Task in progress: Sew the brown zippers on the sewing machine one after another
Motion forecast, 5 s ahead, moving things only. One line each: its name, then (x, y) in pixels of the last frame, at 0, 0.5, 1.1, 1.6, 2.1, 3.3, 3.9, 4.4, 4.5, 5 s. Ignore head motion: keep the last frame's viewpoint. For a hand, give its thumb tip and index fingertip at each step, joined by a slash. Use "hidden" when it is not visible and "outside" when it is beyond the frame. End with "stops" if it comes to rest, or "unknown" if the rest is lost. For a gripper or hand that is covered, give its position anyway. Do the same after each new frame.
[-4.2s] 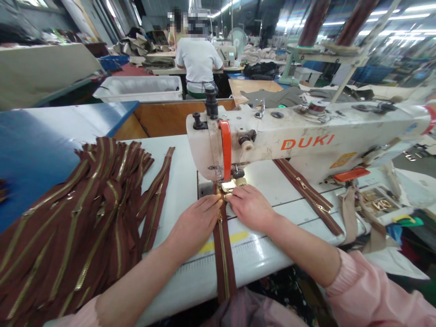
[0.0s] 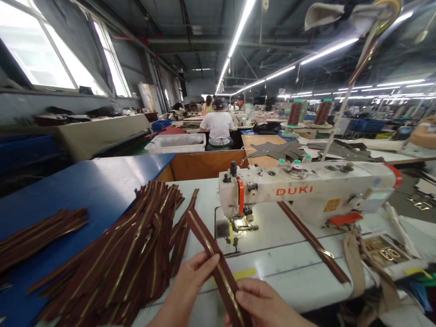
brown zipper with gold teeth: (219, 268) (227, 244) (228, 244) (228, 244) (229, 244) (232, 234) stops
left hand: (223, 257)/(226, 258) (226, 210)/(223, 204) (229, 246)/(232, 237) (230, 248)/(233, 239) (230, 249)/(233, 241) (234, 240)/(237, 233) (237, 238)/(240, 231) (237, 238)/(239, 231) (237, 238)/(239, 231) (240, 266)/(241, 255)
right hand: (236, 292)/(225, 305) (231, 255)/(237, 261) (234, 249)/(234, 252) (236, 249)/(234, 253) (237, 251)/(235, 254) (233, 221)/(233, 220) (233, 218)/(233, 220) (233, 218)/(233, 219) (233, 219)/(234, 220) (252, 242)/(248, 247)

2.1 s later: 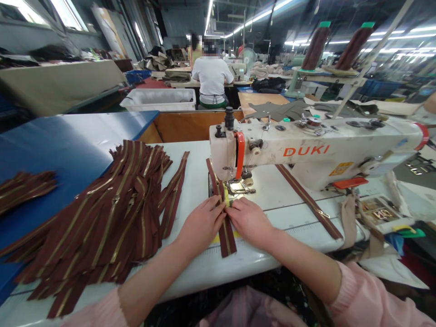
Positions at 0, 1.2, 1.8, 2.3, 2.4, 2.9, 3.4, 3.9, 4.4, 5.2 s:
brown zipper with gold teeth: (222, 207) (226, 198) (230, 198) stops
left hand: (224, 212)/(227, 204) (227, 204)/(231, 197) (231, 202)/(234, 195) (231, 202)/(233, 195) (231, 202)/(233, 195) (234, 228)/(235, 217) (234, 205)/(236, 200) (232, 205)/(235, 200) (232, 203)/(234, 198) (232, 210)/(234, 201)
right hand: (231, 214)/(229, 216) (227, 185)/(227, 184) (227, 183)/(227, 184) (226, 182)/(227, 183) (226, 183)/(228, 184) (248, 206)/(243, 211) (238, 182)/(235, 185) (229, 183)/(224, 182) (229, 183)/(227, 183) (237, 180)/(233, 184)

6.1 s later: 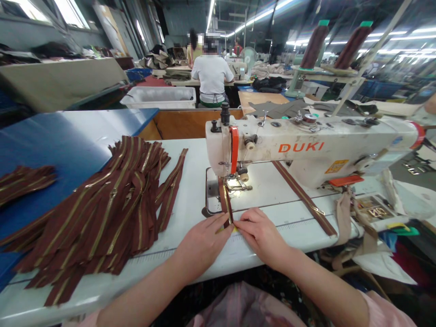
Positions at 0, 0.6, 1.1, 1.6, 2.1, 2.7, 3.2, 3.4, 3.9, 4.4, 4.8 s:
brown zipper with gold teeth: (225, 202) (225, 200) (225, 200) (225, 198) (224, 197) (223, 189) (223, 185) (222, 184) (222, 183) (220, 182) (213, 198)
left hand: (222, 234)/(233, 227) (228, 233)/(235, 224) (227, 233)/(234, 227) (228, 234)/(234, 228) (227, 233)/(234, 225) (228, 214)/(232, 208) (227, 206)/(230, 198) (227, 203)/(229, 196) (225, 197)/(228, 192) (223, 193)/(226, 190) (205, 223)/(215, 219)
right hand: (237, 227)/(232, 228) (239, 235)/(236, 233) (232, 206)/(229, 205) (231, 209)/(232, 211) (230, 210)/(230, 210) (230, 196)/(230, 200) (230, 196)/(230, 199) (230, 195)/(231, 199) (231, 194)/(232, 199) (231, 194)/(232, 199) (230, 198)/(228, 201)

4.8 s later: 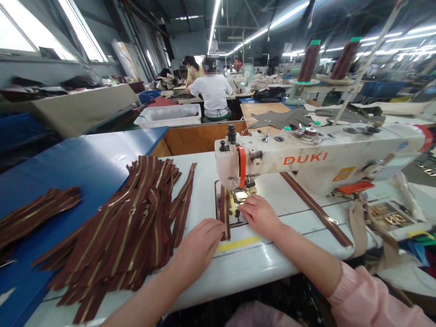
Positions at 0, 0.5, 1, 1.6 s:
brown zipper with gold teeth: (225, 211) (229, 214) (211, 246) (180, 254)
left hand: (219, 236)/(228, 232) (232, 226)/(236, 230) (178, 275)/(197, 242) (225, 225)/(232, 224)
right hand: (241, 210)/(239, 214) (248, 233)/(242, 224) (237, 223)/(242, 227) (233, 210)/(231, 215)

